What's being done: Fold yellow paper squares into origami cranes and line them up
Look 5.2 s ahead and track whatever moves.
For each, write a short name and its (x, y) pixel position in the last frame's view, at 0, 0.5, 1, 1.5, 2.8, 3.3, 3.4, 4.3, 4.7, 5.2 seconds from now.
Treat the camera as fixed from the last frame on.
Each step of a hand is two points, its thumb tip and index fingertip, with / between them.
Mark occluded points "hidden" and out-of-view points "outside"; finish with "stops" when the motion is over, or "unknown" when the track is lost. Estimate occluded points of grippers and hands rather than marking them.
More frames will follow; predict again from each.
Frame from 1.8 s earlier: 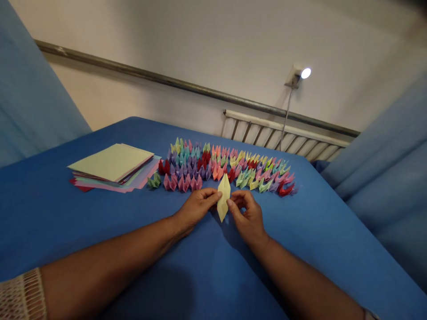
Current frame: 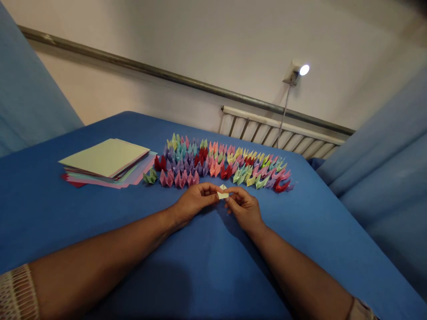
yellow origami crane: (223, 193) (223, 188) (222, 190) (223, 186) (223, 192) (225, 195) (224, 196) (222, 195) (217, 203) (225, 190)
left hand: (224, 196)/(223, 194) (222, 193)/(220, 197) (225, 199)/(218, 196) (222, 194)/(220, 199) (226, 201)/(218, 206) (228, 203)/(221, 208) (228, 203)/(220, 208) (222, 192)/(221, 207) (225, 195)/(216, 203) (227, 199)/(220, 201)
right hand: (225, 198)/(224, 193) (225, 194)/(226, 197) (224, 197)/(226, 198) (225, 197)/(227, 198) (225, 197)/(228, 202) (227, 195)/(230, 205) (226, 196)/(229, 205) (224, 200)/(221, 212) (219, 209)/(220, 223) (225, 200)/(225, 212)

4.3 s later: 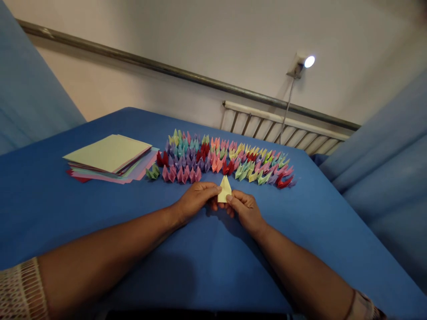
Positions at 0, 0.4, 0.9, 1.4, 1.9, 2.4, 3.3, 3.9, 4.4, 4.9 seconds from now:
yellow origami crane: (224, 190) (219, 198) (226, 185) stops
left hand: (224, 187)/(223, 202) (227, 190)/(218, 198) (229, 194)/(222, 196) (227, 193)/(220, 194) (224, 195)/(222, 194) (226, 191)/(218, 194) (229, 197)/(223, 195) (229, 199)/(223, 193) (229, 195)/(220, 194) (230, 196)/(226, 189)
right hand: (226, 195)/(223, 207) (221, 204)/(223, 217) (227, 195)/(227, 207) (232, 189)/(225, 202) (229, 195)/(231, 201) (225, 196)/(226, 193) (230, 195)/(230, 196) (226, 197)/(225, 198) (226, 192)/(230, 195) (227, 194)/(229, 198)

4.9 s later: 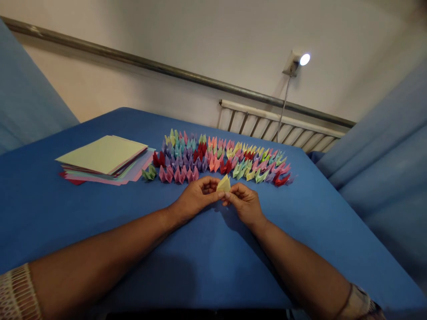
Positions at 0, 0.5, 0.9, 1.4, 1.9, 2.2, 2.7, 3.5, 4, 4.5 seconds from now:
yellow origami crane: (223, 185) (218, 185) (218, 187) (222, 195) (221, 196) (222, 197) (220, 196) stops
left hand: (227, 195)/(223, 188) (225, 190)/(218, 192) (226, 192)/(222, 187) (229, 196)/(224, 201) (227, 193)/(224, 198) (228, 196)/(224, 200) (227, 195)/(221, 204) (226, 197)/(221, 200) (224, 194)/(222, 197) (220, 195)/(222, 191)

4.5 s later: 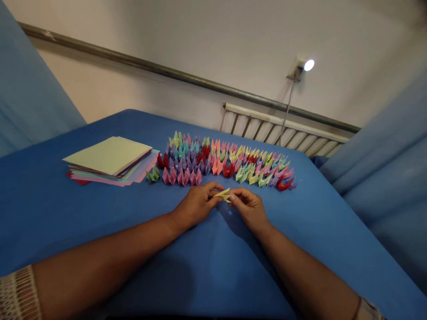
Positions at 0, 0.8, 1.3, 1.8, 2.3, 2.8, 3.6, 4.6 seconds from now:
yellow origami crane: (223, 196) (226, 210) (226, 208) (224, 202) stops
left hand: (224, 198)/(225, 194) (229, 213)/(224, 217) (234, 213)/(228, 211) (233, 203)/(226, 205) (232, 204)/(226, 202) (230, 200)/(229, 201) stops
right hand: (229, 196)/(227, 197) (228, 204)/(228, 205) (236, 188)/(231, 193) (227, 198)/(230, 201) (231, 193)/(229, 201) (232, 194)/(228, 193) (229, 201)/(230, 198) (233, 200)/(231, 202)

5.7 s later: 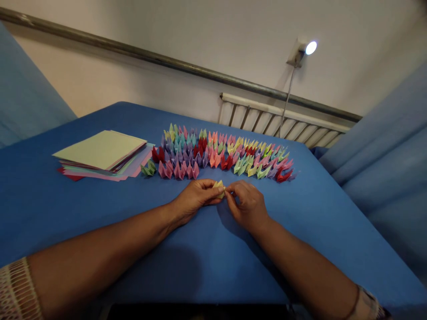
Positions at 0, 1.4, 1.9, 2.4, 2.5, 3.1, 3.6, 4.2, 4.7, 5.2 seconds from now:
right hand: (228, 193)/(225, 194) (225, 191)/(225, 195) (223, 193)/(224, 197) (224, 190)/(226, 196) (224, 190)/(226, 196) (225, 190)/(225, 197) (221, 198)/(223, 202) (223, 195)/(225, 203) (223, 194)/(224, 200) (225, 190)/(227, 192)

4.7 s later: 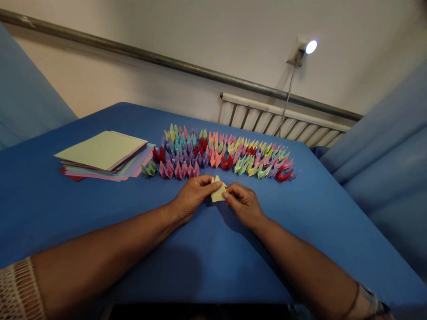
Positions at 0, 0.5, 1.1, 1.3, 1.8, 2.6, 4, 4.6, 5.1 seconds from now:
yellow origami crane: (218, 190) (223, 182) (223, 181) (224, 183) (229, 185) (225, 190) (223, 191) (221, 197) (221, 195)
left hand: (224, 183)/(220, 190) (225, 188)/(222, 189) (226, 188)/(222, 186) (225, 188)/(218, 187) (228, 192)/(225, 190) (223, 193)/(228, 184) (221, 190)/(217, 194) (211, 196)/(213, 198) (214, 193)/(215, 194)
right hand: (224, 194)/(225, 200) (226, 189)/(228, 192) (229, 188)/(231, 187) (227, 191)/(229, 187) (232, 187)/(230, 185) (230, 191)/(225, 190) (227, 191)/(228, 192) (233, 199)/(232, 200) (229, 195)/(230, 197)

